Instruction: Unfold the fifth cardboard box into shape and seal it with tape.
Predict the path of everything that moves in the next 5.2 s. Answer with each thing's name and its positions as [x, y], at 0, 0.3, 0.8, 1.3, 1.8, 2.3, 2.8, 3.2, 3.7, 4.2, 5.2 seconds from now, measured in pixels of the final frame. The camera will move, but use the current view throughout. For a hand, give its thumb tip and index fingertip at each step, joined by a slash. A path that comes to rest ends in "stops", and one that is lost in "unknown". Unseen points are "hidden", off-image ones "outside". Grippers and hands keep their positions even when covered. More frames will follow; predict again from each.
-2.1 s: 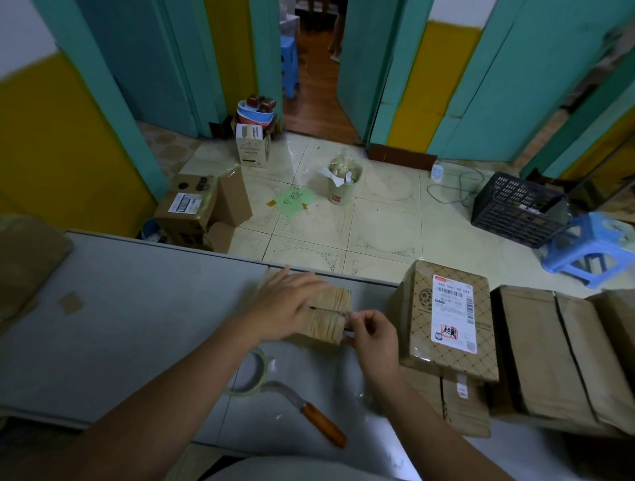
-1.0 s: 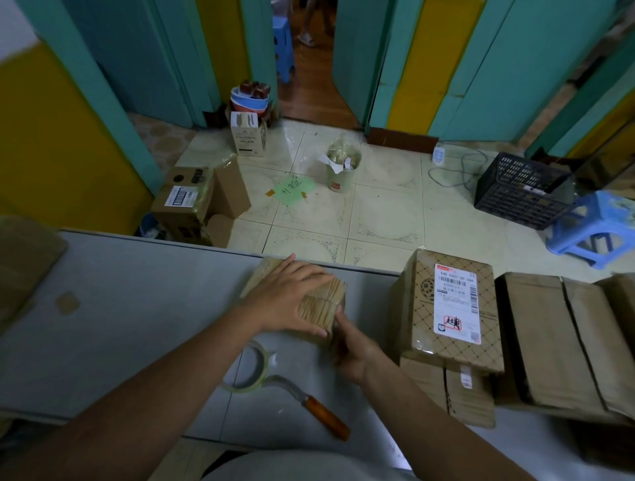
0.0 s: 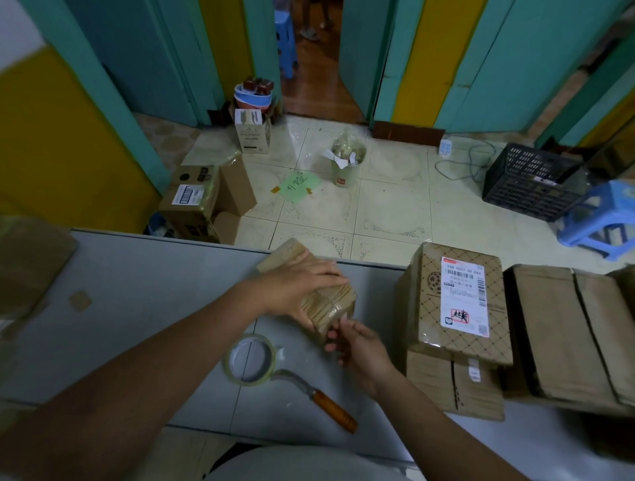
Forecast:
small brown cardboard box: [308, 288] [324, 279] [328, 277] [335, 278] stops
roll of clear tape with yellow-green core: [250, 360] [250, 360] [250, 360] [250, 360] [247, 354] [275, 302] [327, 305] [313, 305] [286, 309] [271, 315] [277, 311]
left hand: [320, 328]/[347, 277] [315, 311]/[358, 285] [303, 304]/[341, 274] [306, 314]/[314, 281] [265, 381]/[254, 381] [289, 328]/[283, 331] [331, 307]/[332, 315] [327, 300]/[316, 316] [302, 291]/[277, 316] [310, 297]/[266, 301] [317, 296]/[279, 295]
right hand: [341, 320]/[331, 329] [342, 321]/[329, 331] [341, 316]/[339, 275] [345, 313]/[343, 293] [326, 319]/[326, 293] [295, 314]/[293, 276] [351, 281]/[349, 284] [371, 281]/[362, 288] [373, 281]/[365, 296] [375, 288]/[367, 299] [383, 299]/[378, 295]

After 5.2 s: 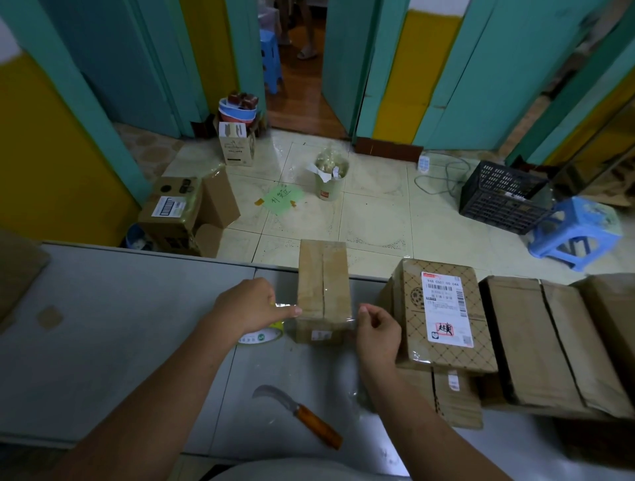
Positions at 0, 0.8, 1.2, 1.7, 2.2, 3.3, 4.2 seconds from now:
roll of clear tape with yellow-green core: [260, 325] [259, 328] [260, 331] [285, 342] [285, 343] [279, 333] [275, 329]
curved knife with orange wooden handle: [301, 411] [301, 411] [301, 411] [301, 411] [301, 411] [304, 414] [315, 321]
left hand: [301, 310]/[262, 309] [299, 312]/[263, 316] [300, 311]/[270, 322] [307, 316]/[294, 331] [305, 318]/[284, 334] [310, 315]/[318, 276] [304, 320]/[319, 275]
right hand: [365, 311]/[361, 307] [352, 319]/[341, 328] [315, 320]/[331, 275] [337, 314]/[315, 276] [352, 309]/[322, 282] [311, 426]/[324, 414] [323, 317]/[326, 333]

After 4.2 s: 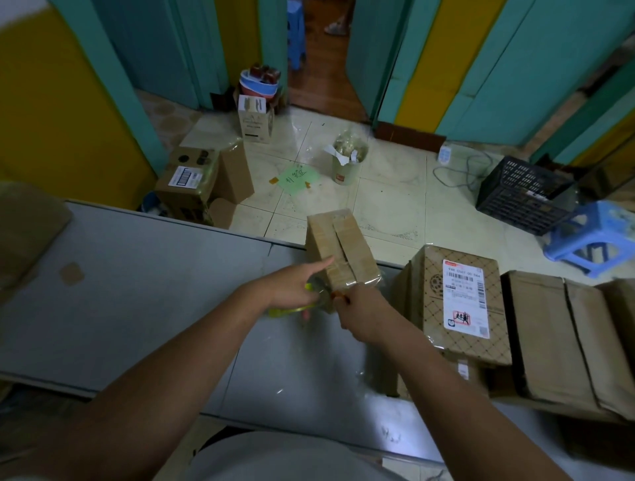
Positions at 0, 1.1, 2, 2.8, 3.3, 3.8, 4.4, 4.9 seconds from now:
small brown cardboard box: [342, 258] [340, 260] [342, 260] [340, 256] [337, 256] [334, 251] [326, 271] [322, 272]
roll of clear tape with yellow-green core: [292, 303] [292, 300] [290, 298] [259, 303] stops
curved knife with orange wooden handle: [334, 298] [334, 306] [319, 383] stops
left hand: [320, 297]/[338, 254] [314, 297]/[336, 255] [313, 295]/[340, 253] [287, 330]/[287, 265] [335, 279]/[324, 248] [331, 285]/[328, 259] [315, 306]/[319, 283] [301, 305]/[312, 279]
right hand: [340, 296]/[341, 311] [333, 308]/[337, 326] [333, 339]/[331, 332] [322, 303]/[336, 262] [351, 298]/[344, 252] [336, 285]/[340, 253] [335, 310]/[334, 283] [340, 310]/[337, 283]

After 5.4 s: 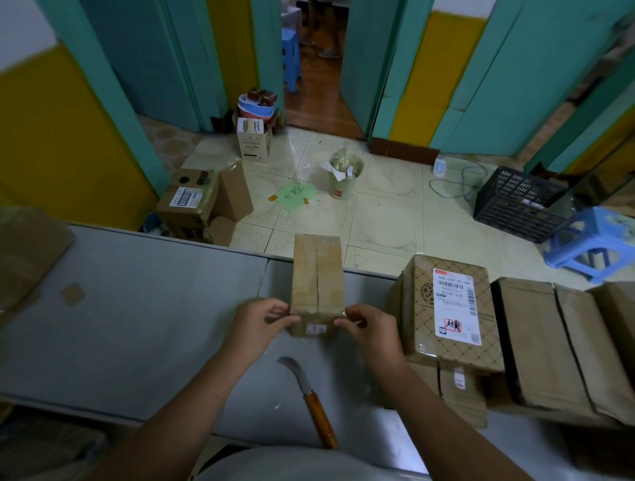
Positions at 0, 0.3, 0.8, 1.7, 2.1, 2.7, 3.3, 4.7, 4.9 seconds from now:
left hand: [295, 323]/[294, 310] [291, 322]/[290, 302] [293, 317]/[296, 316] [284, 319]/[287, 322] [278, 318]/[280, 322] [283, 318]/[286, 321] [282, 321]/[285, 323] [299, 311]/[292, 313] [299, 300]/[283, 298]
right hand: [339, 323]/[339, 317] [339, 324]/[335, 314] [340, 324]/[335, 316] [344, 328]/[337, 325] [329, 358]/[334, 312] [332, 339]/[325, 312] [326, 333]/[326, 313] stops

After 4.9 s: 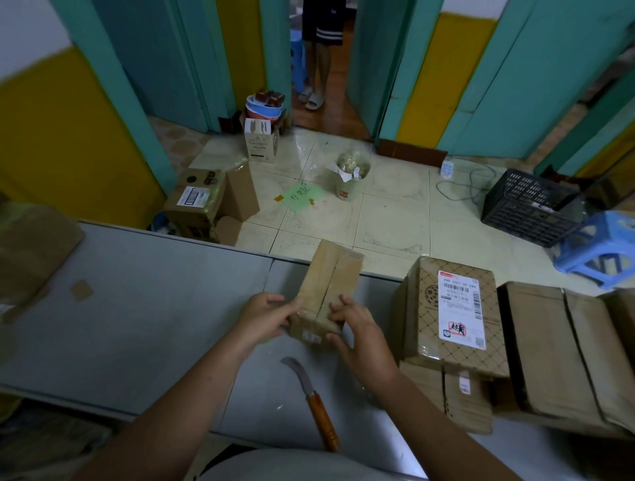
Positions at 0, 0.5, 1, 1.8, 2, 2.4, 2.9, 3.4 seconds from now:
small brown cardboard box: [325, 293] [326, 292] [318, 286] [322, 290] [329, 295] [355, 300] [380, 313] [377, 327]
left hand: [303, 301]/[287, 299] [322, 285]/[313, 284] [311, 278]/[312, 280] [279, 284]/[276, 265] [295, 270]/[291, 258] [334, 282]/[337, 278] [360, 293]/[365, 284] [355, 312]/[363, 300]
right hand: [329, 335]/[329, 319] [328, 336]/[329, 319] [336, 323]/[342, 296] [339, 298]/[361, 281] [333, 300]/[371, 275] [336, 309]/[370, 273] [363, 324]/[390, 305] [360, 350]/[387, 327]

